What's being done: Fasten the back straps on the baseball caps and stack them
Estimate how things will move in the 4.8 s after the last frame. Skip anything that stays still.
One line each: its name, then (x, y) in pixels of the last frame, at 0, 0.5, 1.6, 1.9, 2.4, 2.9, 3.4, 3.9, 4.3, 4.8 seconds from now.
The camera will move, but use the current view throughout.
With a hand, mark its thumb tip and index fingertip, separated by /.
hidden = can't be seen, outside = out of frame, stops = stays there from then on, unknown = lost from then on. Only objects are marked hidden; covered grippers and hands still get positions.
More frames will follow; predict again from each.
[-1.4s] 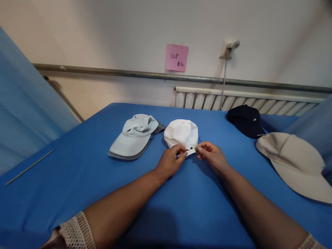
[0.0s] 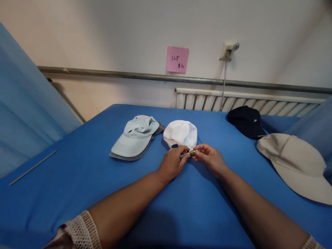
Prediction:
left hand: (189, 156)/(190, 152) (190, 156)/(192, 153) (185, 150)/(180, 147) (186, 150)/(180, 147) (185, 148)/(179, 146) (187, 149)/(180, 147) (188, 150)/(181, 147) (179, 147)/(176, 144) (174, 141)/(172, 137) (167, 142)/(167, 139)
right hand: (195, 151)/(195, 151) (194, 151)/(195, 153) (189, 151)/(190, 150) (188, 150)/(189, 151) (195, 147)/(194, 147) (192, 148)/(193, 149) (189, 150)/(194, 145) (201, 145)/(201, 145) (198, 150)/(199, 146) (200, 146)/(203, 145)

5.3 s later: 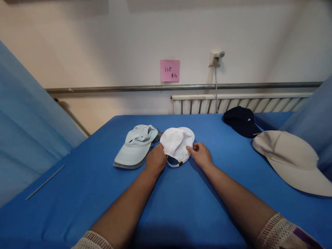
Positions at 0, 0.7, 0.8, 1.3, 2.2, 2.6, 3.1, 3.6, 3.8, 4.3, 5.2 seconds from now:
white cap with black CK logo: (177, 144) (181, 152) (181, 153) (183, 152) (186, 139) (188, 133) (216, 120) (214, 120) stops
pale blue baseball cap: (137, 144) (137, 144) (137, 144) (137, 144) (137, 144) (137, 144) (137, 144) (137, 144) (137, 144) (137, 144) (144, 140)
left hand: (168, 148)/(166, 148) (165, 149)/(165, 150) (166, 151)/(165, 150) (161, 151)/(161, 149) (172, 150)/(169, 149) (172, 152)/(171, 150) (173, 152)/(173, 152) (173, 152)/(174, 152) (174, 152)/(174, 152) (174, 155)/(175, 155) (145, 140)/(147, 137)
right hand: (189, 147)/(192, 148) (193, 156)/(196, 164) (200, 150)/(200, 155) (208, 148)/(210, 145) (204, 151)/(205, 149) (206, 146)/(209, 144) (221, 132)/(224, 130) (218, 133)/(221, 130) (216, 132)/(220, 131) (218, 134)/(220, 132) (191, 153)/(192, 152)

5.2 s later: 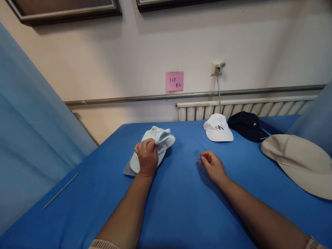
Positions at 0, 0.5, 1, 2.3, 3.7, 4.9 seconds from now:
pale blue baseball cap: (155, 145) (193, 157) (194, 147) (188, 141) (188, 142) (188, 144)
left hand: (156, 146)/(158, 143) (186, 156)/(189, 154) (179, 149)/(177, 139) (196, 167)/(199, 163) (201, 173)/(203, 166) (178, 149)/(177, 149)
right hand: (200, 157)/(201, 156) (227, 145)/(226, 143) (216, 148)/(214, 148) (203, 157)/(198, 154) (205, 151)/(204, 153) (201, 155)/(202, 158)

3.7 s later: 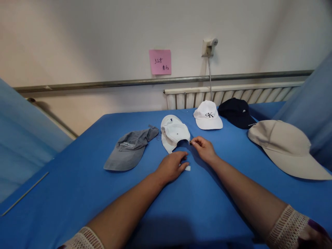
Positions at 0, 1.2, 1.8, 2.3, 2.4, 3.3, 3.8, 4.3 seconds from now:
left hand: (188, 165)/(190, 157) (162, 141)/(162, 142) (178, 152)/(178, 154) (179, 154)/(180, 156) (179, 154)/(180, 156) (181, 156)/(183, 157) (180, 155)/(183, 155) (180, 154)/(182, 154)
right hand: (192, 142)/(191, 144) (188, 147)/(189, 150) (187, 146)/(189, 149) (187, 147)/(190, 149) (187, 147)/(190, 149) (187, 147)/(189, 149) (186, 149)/(188, 151) (185, 150)/(187, 151)

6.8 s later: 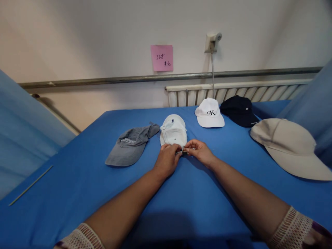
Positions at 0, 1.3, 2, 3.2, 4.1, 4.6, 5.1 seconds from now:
right hand: (183, 150)/(186, 148) (188, 146)/(187, 140) (186, 145)/(188, 146) (183, 152)/(182, 144) stops

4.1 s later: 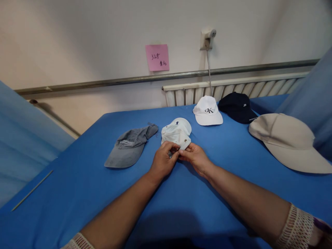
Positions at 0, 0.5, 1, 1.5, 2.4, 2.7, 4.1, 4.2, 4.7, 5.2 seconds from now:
right hand: (179, 151)/(178, 144) (180, 150)/(179, 144) (181, 146)/(180, 145) (182, 146)/(178, 148) (187, 142)/(186, 140) (186, 143)/(186, 141) (182, 150)/(185, 147) stops

